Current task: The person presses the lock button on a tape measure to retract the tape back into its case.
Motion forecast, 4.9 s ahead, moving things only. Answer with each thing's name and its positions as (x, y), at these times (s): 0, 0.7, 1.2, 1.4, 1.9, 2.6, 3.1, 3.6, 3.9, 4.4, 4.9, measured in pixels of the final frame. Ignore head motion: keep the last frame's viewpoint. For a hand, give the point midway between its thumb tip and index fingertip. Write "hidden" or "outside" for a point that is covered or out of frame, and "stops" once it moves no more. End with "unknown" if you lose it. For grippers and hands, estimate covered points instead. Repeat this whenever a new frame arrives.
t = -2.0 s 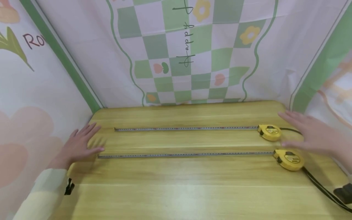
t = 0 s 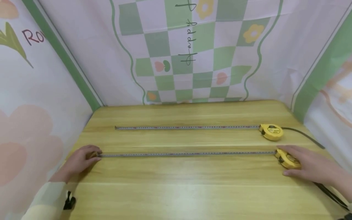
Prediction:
yellow tape measure: (288, 159) (288, 159) (287, 159) (287, 158) (287, 153) (291, 143) (295, 136) (297, 129) (299, 128) (301, 125) (300, 123)
left hand: (109, 156) (108, 155) (108, 156) (108, 156) (108, 154) (107, 146) (106, 140) (107, 133) (107, 130) (105, 127) (105, 126)
right hand: (287, 160) (287, 158) (286, 158) (288, 158) (286, 152) (294, 142) (298, 133) (301, 126) (301, 125) (303, 125) (301, 128)

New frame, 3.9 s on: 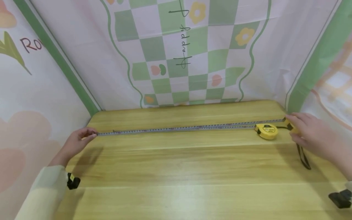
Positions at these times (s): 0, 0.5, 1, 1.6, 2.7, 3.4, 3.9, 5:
right hand: (294, 123) (296, 123) (294, 126) (294, 127) (299, 133) (297, 125) stops

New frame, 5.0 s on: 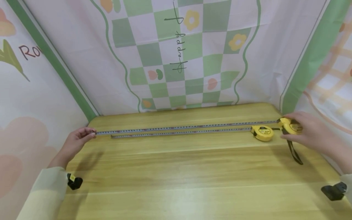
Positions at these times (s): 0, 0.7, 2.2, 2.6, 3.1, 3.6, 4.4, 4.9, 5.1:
yellow tape measure: (290, 126) (290, 127) (287, 125) (285, 125) (283, 124) (281, 124) stops
left hand: (103, 133) (104, 133) (105, 133) (107, 132) (109, 132) (111, 131) (113, 131) stops
right hand: (291, 128) (289, 128) (286, 127) (285, 126) (282, 124) stops

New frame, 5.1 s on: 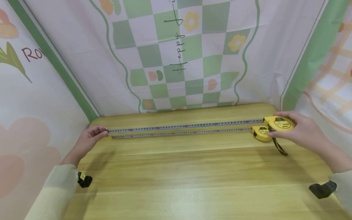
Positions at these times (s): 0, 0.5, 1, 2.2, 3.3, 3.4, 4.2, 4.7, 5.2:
yellow tape measure: (279, 124) (278, 123) (277, 127) (274, 125) (272, 124) (272, 124) (270, 124) stops
left hand: (115, 132) (116, 132) (117, 131) (118, 132) (125, 132) (125, 132) (128, 132) (129, 131) (131, 132)
right hand: (279, 124) (279, 123) (278, 127) (276, 125) (273, 123) (273, 123) (272, 122) stops

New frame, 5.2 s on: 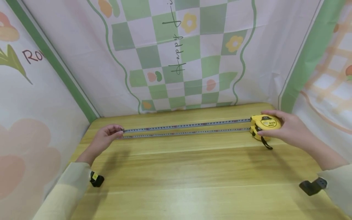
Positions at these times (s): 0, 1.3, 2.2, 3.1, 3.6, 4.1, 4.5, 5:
yellow tape measure: (266, 123) (264, 125) (261, 125) (259, 126) (257, 127) (255, 127) stops
left hand: (131, 132) (134, 132) (137, 132) (139, 132) (141, 133) stops
right hand: (268, 122) (265, 124) (262, 124) (260, 126) (258, 126) (256, 126) stops

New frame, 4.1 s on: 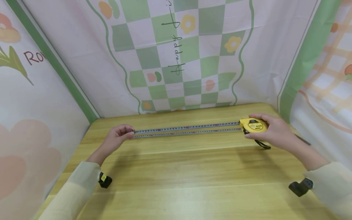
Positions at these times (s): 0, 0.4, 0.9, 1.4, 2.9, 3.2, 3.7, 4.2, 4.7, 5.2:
yellow tape measure: (254, 126) (253, 126) (251, 127) (249, 127) (244, 128) (243, 127) (241, 128) (238, 128) stops
left hand: (142, 133) (143, 133) (143, 133) (144, 133) (149, 134) (149, 134) (151, 134) (152, 134) stops
right hand: (255, 125) (254, 126) (252, 126) (251, 127) (245, 127) (244, 127) (242, 128) (240, 127) stops

